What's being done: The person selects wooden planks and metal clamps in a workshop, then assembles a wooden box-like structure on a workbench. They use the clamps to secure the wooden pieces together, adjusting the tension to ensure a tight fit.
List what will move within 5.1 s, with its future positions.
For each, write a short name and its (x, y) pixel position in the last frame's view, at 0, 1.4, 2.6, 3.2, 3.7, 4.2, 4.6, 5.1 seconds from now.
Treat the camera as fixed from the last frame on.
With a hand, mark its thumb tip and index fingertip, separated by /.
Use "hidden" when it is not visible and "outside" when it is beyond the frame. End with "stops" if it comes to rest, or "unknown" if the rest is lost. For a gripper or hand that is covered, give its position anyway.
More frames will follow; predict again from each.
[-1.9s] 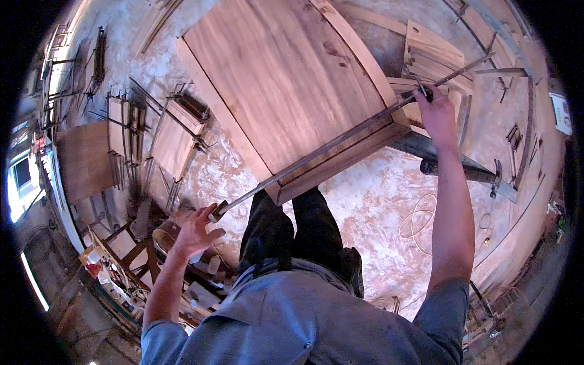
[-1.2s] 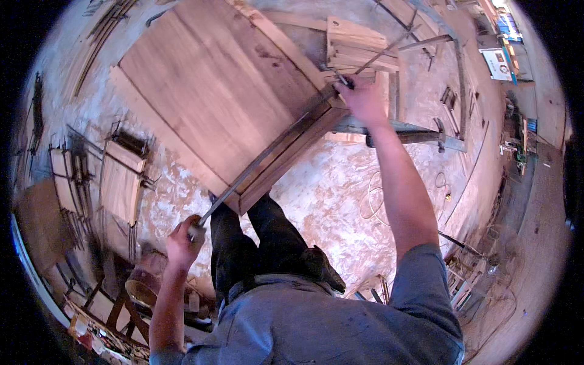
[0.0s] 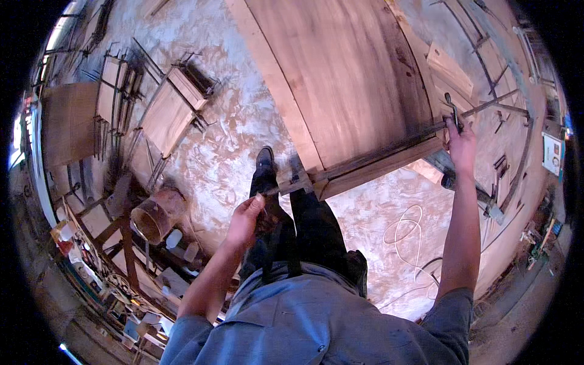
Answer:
long steel bar clamp: (388, 151) (399, 142) (402, 133) (400, 104) (399, 107) (402, 104) (399, 104) (407, 102)
metal ring wrench: (454, 114) (450, 117) (448, 107) (445, 83) (458, 88) (452, 89) (452, 90) (471, 109)
left hand: (256, 198)/(268, 199) (292, 181)/(292, 167) (288, 175)/(281, 167) (284, 150)/(271, 139) (284, 151)/(273, 143) (280, 150)/(270, 144) (276, 153)/(265, 144) (272, 153)/(260, 144)
right hand: (448, 121)/(452, 117) (448, 119)/(452, 116) (446, 113)/(446, 119) (444, 93)/(446, 97) (453, 95)/(454, 101) (446, 92)/(447, 101) (448, 91)/(443, 107) (471, 112)/(468, 108)

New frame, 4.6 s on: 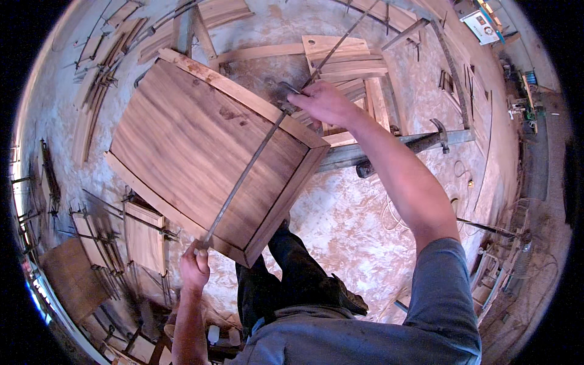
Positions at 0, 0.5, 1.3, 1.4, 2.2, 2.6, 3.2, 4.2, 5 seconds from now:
long steel bar clamp: (261, 148) (265, 141) (262, 146) (265, 145) (267, 149) (262, 161) (266, 150) stops
metal ring wrench: (296, 91) (330, 88) (304, 57) (316, 64) (314, 118) (269, 152) (330, 99) (285, 102) (286, 102)
right hand: (289, 99)/(303, 112) (329, 93)/(329, 88) (304, 70)/(296, 74) (317, 72)/(307, 75) (309, 124)/(306, 119) (281, 121)/(274, 133) (315, 102)/(309, 96) (295, 111)/(295, 99) (287, 112)/(307, 105)

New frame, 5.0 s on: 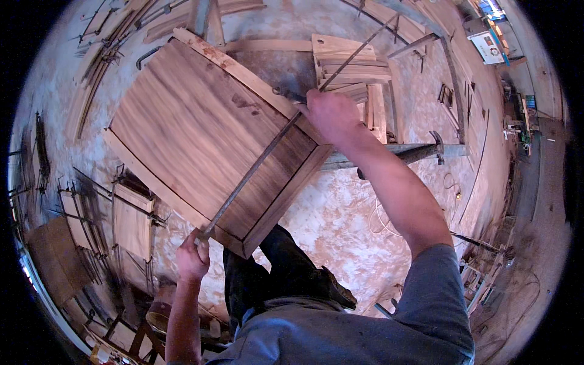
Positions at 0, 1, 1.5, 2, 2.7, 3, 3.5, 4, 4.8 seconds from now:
long steel bar clamp: (271, 147) (274, 141) (272, 143) (276, 144) (275, 143) (276, 143) (277, 145) (278, 142) (254, 143)
metal ring wrench: (299, 99) (338, 69) (325, 69) (340, 94) (330, 116) (327, 116) (341, 108) (219, 132) (213, 144)
left hand: (205, 239)/(196, 230) (202, 241)/(195, 231) (204, 242)/(198, 233) (207, 243)/(200, 235) (206, 245)/(201, 238) (207, 244)/(200, 233) (210, 240)/(204, 231) (210, 239)/(210, 225) (200, 230)/(204, 232)
right hand: (300, 109)/(319, 104) (329, 82)/(323, 81) (325, 72)/(320, 74) (342, 96)/(354, 91) (331, 117)/(337, 124) (330, 121)/(336, 131) (346, 112)/(356, 110) (221, 148)/(228, 145) (179, 251)/(196, 243)

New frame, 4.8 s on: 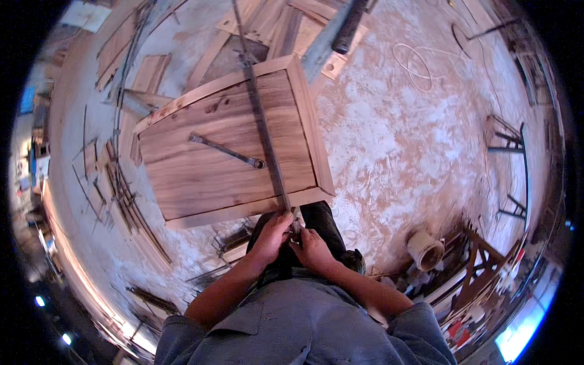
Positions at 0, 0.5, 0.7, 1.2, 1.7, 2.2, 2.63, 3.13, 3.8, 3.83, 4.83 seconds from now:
long steel bar clamp: (260, 120) (266, 119) (265, 107) (262, 103) (265, 103) (266, 111) (265, 108) (266, 111) (265, 109) (265, 109) (270, 95)
metal ring wrench: (226, 151) (226, 151) (226, 151) (226, 151) (226, 151) (226, 151) (226, 151) (226, 151) (226, 151) (226, 151) (243, 154)
left hand: (289, 214)/(295, 213) (269, 117)/(251, 124) (272, 116)/(260, 126) (272, 119)/(261, 125) (274, 122)/(264, 126) (272, 118)/(258, 121) (271, 121)/(261, 126) (272, 119)/(260, 125) (274, 120)/(260, 128) (274, 120)/(261, 128) (233, 159)/(231, 154)
right hand: (293, 245)/(300, 227) (298, 233)/(305, 223) (297, 234)/(307, 224) (309, 236)/(294, 238) (315, 238)/(306, 233) (296, 243)/(310, 230) (299, 239)/(302, 233) (304, 237)/(290, 238) (308, 236)/(293, 242) (309, 236)/(294, 242) (299, 212)/(305, 196)

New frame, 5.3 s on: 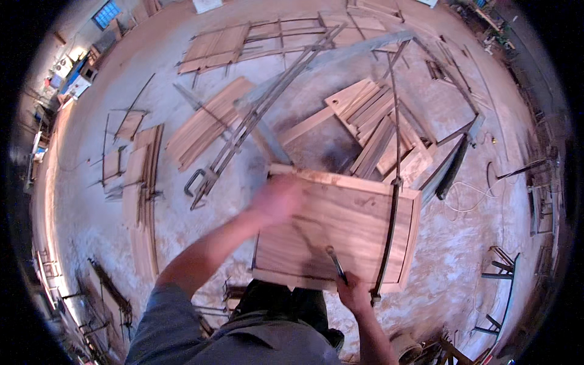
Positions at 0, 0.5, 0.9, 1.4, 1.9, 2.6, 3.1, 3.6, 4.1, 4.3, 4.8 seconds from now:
metal ring wrench: (340, 270) (343, 293) (367, 292) (348, 276) (359, 347) (354, 332) (360, 284) (352, 285) (394, 334) (375, 338) (398, 335)
long steel bar clamp: (253, 109) (264, 93) (253, 86) (181, 153) (250, 313) (332, 322) (326, 285) (283, 278) (258, 300) (266, 309) (335, 349)
left hand: (297, 199)/(297, 190) (242, 130)/(236, 135) (232, 122)/(225, 127) (186, 159)/(185, 168) (188, 305)/(203, 299) (248, 310)/(264, 317) (271, 275)/(279, 270) (278, 271)/(281, 267) (219, 304)/(252, 296) (205, 325)/(256, 314) (302, 353)/(329, 341)
right hand: (337, 278)/(341, 281) (335, 300)/(335, 306) (358, 294)/(358, 303) (352, 258)/(343, 265) (363, 339)/(359, 333) (367, 330)/(372, 315) (371, 289)/(368, 279) (366, 285)/(362, 276) (379, 329)/(378, 324) (368, 336)/(366, 334) (394, 341)/(389, 340)

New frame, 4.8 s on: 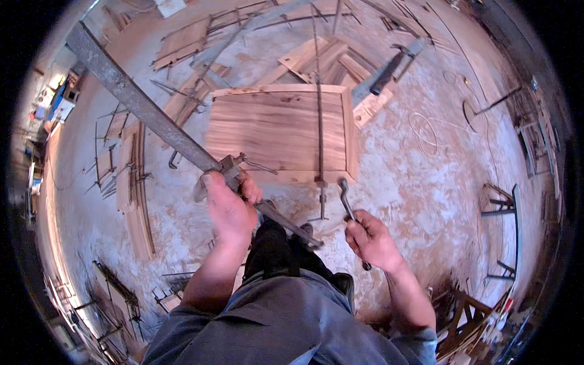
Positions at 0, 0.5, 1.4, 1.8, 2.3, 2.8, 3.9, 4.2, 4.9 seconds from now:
metal ring wrench: (352, 219) (321, 228) (289, 229) (283, 224) (288, 224) (282, 219) (309, 204) (308, 196) (302, 217)
long steel bar clamp: (242, 187) (246, 203) (251, 213) (246, 208) (253, 213) (252, 211) (295, 241) (294, 237) (292, 257)
left hand: (198, 168)/(234, 175) (239, 193)/(249, 200) (248, 208)/(259, 212) (239, 204)/(254, 208) (250, 212)/(259, 225) (255, 212)/(260, 221) (296, 251)/(297, 234) (293, 250)/(295, 233) (293, 258)/(295, 245)
right hand: (348, 226)/(345, 229) (318, 226)/(310, 234) (291, 228)/(289, 233) (283, 224)/(285, 238) (289, 226)/(295, 235) (283, 222)/(289, 228) (302, 211)/(306, 212) (303, 204)/(307, 206) (297, 224)/(299, 224)

